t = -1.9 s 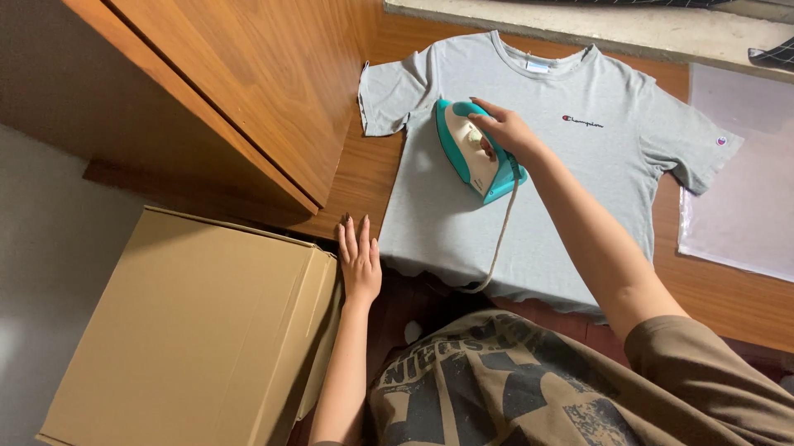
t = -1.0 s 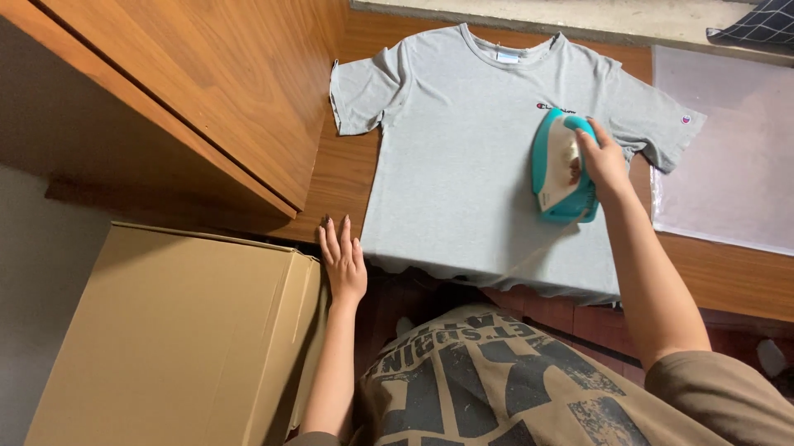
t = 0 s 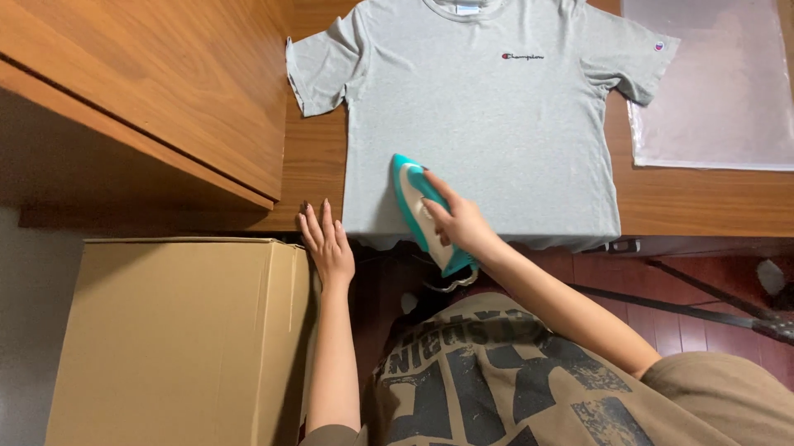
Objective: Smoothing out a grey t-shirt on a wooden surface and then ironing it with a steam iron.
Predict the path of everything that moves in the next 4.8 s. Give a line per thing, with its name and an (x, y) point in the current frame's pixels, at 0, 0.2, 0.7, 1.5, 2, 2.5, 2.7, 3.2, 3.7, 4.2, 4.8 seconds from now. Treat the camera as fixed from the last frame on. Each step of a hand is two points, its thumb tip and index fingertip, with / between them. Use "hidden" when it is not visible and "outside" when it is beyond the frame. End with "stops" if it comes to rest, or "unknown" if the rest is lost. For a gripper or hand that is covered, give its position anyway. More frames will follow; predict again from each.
teal and white steam iron: (431, 216) (494, 207) (592, 201) (423, 119) (417, 58) (567, 61) (604, 64) (462, 53) (353, 76) (382, 32) (415, 24)
left hand: (336, 224)/(326, 202) (336, 224)/(327, 202) (335, 220)/(325, 200) (381, 112)/(383, 81) (375, 76)/(372, 51) (376, 66)/(372, 46) (376, 66)/(364, 47) (321, 82)/(308, 63) (316, 83)/(302, 61) (316, 89)/(300, 67) (317, 91)/(299, 68)
right hand: (425, 203)/(423, 174) (494, 194)/(497, 164) (584, 175)/(609, 149) (413, 99)/(409, 74) (410, 30)/(412, 13) (578, 33)/(594, 16) (608, 30)/(633, 12) (451, 35)/(453, 6) (342, 55)/(338, 38) (368, 3)/outside outside

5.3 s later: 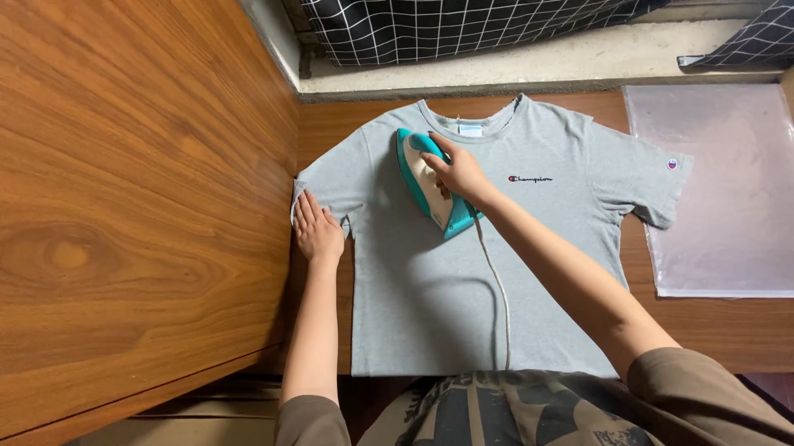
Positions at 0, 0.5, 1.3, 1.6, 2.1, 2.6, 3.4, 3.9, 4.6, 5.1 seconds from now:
teal and white steam iron: (435, 183) (566, 187) (571, 143) (569, 136) (588, 125) (668, 174) (598, 132) (678, 177) (630, 231) (599, 297)
left hand: (325, 212)/(308, 193) (326, 208)/(312, 187) (523, 116)/(512, 105) (529, 91)/(523, 91) (518, 95)/(525, 93) (516, 100)/(529, 87) (520, 132)/(533, 106) (520, 130)/(537, 103) (528, 195)/(525, 170) (507, 235)/(499, 209)
right hand: (421, 158)/(426, 134) (552, 159)/(569, 144) (571, 125)/(585, 112) (571, 124)/(581, 110) (589, 111)/(600, 96) (692, 154)/(708, 144) (601, 117)/(611, 99) (680, 151)/(705, 139) (635, 218)/(649, 195) (597, 280)/(600, 249)

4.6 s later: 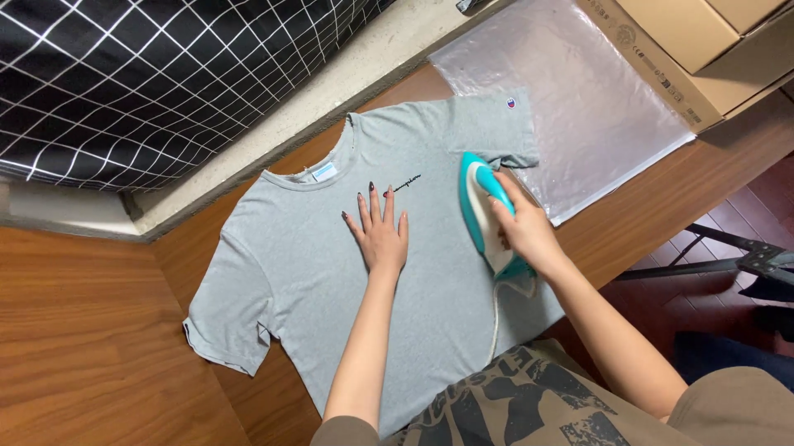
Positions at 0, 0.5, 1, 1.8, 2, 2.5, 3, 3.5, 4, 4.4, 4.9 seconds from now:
teal and white steam iron: (491, 218) (498, 296) (508, 340) outside (451, 428) (552, 342) (401, 424) (351, 334) (373, 399) (449, 342) (509, 306)
left hand: (406, 213)/(391, 191) (410, 259)/(390, 238) (377, 375)/(346, 360) (358, 413)/(331, 398) (357, 413)/(329, 398) (359, 411)/(332, 394) (330, 381)/(310, 366) (327, 397)/(303, 382) stops
right hand: (487, 206)/(489, 174) (486, 285)/(476, 250) (506, 329)/(495, 295) outside/(406, 410) (442, 424)/(428, 383) (547, 322)/(548, 285) (392, 426)/(372, 392) (328, 326)/(311, 302) (359, 400)/(338, 370) (438, 334)/(428, 298) (486, 297)/(494, 257)

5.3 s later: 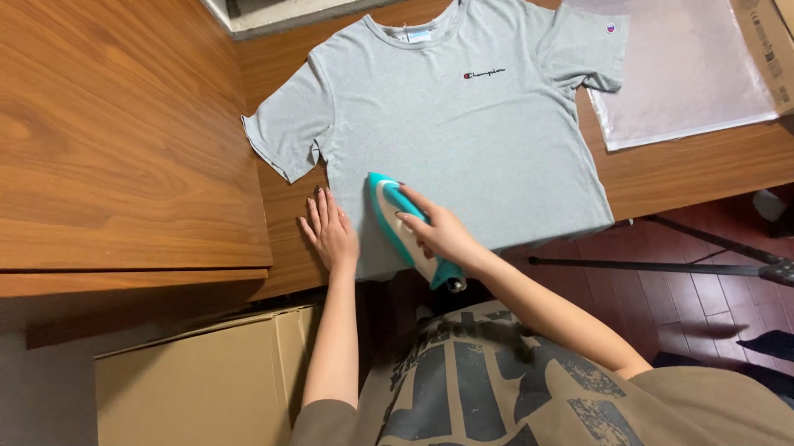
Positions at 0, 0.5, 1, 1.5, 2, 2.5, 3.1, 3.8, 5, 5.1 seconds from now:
teal and white steam iron: (412, 229) (502, 213) (555, 210) (384, 262) (364, 240) (357, 233) (357, 233) (356, 229) (507, 195) (542, 190)
left hand: (340, 211)/(329, 191) (339, 213)/(329, 191) (335, 216)/(327, 191) (338, 247)/(330, 226) (338, 250)/(329, 228) (335, 257)/(329, 228) (333, 256)/(331, 229) (335, 257)/(333, 229) stops
right hand: (401, 221)/(396, 190) (499, 203)/(503, 175) (531, 196)/(548, 163) (377, 254)/(369, 228) (349, 229)/(365, 204) (337, 217)/(353, 195) (341, 219)/(358, 198) (338, 211)/(356, 184) (526, 173)/(533, 158) (567, 165)/(569, 152)

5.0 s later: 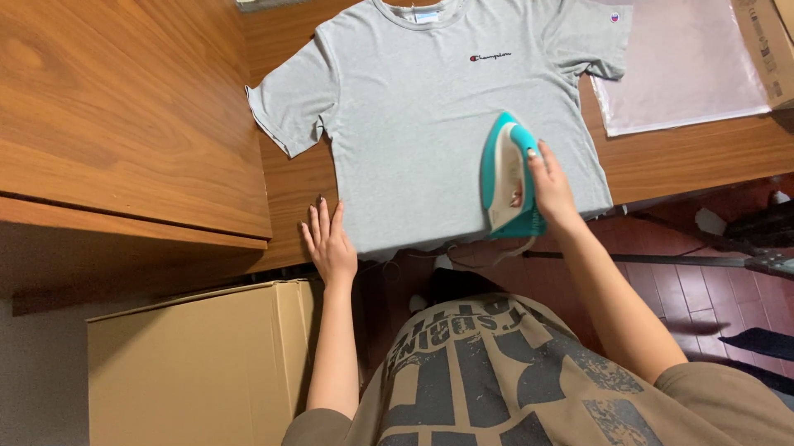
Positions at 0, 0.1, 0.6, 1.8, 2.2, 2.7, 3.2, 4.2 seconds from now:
teal and white steam iron: (510, 176) (544, 172) (469, 199) (529, 173) (429, 166) (558, 95) (522, 95) (587, 33)
left hand: (339, 228)/(341, 204) (339, 228)/(341, 204) (378, 196)/(373, 173) (377, 194)/(371, 173) (375, 140)/(369, 120) (374, 138)/(365, 119) (383, 122)/(377, 99) (372, 63)/(352, 44)
right hand: (530, 153)/(537, 140) (570, 146)/(572, 135) (474, 175)/(476, 158) (531, 155)/(540, 135) (426, 157)/(422, 131) (568, 75)/(580, 49) (516, 86)/(523, 53) (599, 3)/outside

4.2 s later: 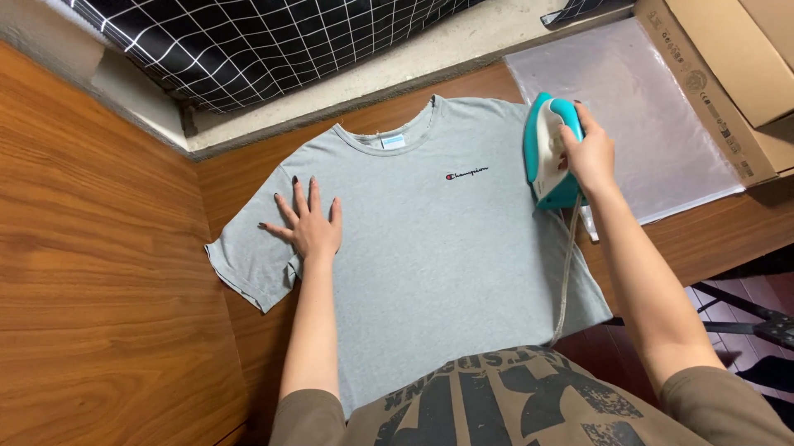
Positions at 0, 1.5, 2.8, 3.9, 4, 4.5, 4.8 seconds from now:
teal and white steam iron: (553, 152) (513, 202) (435, 283) (457, 361) (453, 372) (592, 331) (518, 349)
left hand: (337, 200)/(313, 182) (335, 200)/(311, 180) (374, 259)/(363, 238) (384, 350)/(367, 327) (385, 359)/(367, 335) (388, 367)/(365, 345) (435, 353)/(450, 342)
right hand: (560, 126)/(575, 103) (510, 192)/(516, 159) (435, 278)/(426, 246) (455, 361)/(444, 322) (455, 372)/(444, 331) (597, 320)/(610, 288) (517, 369)/(534, 304)

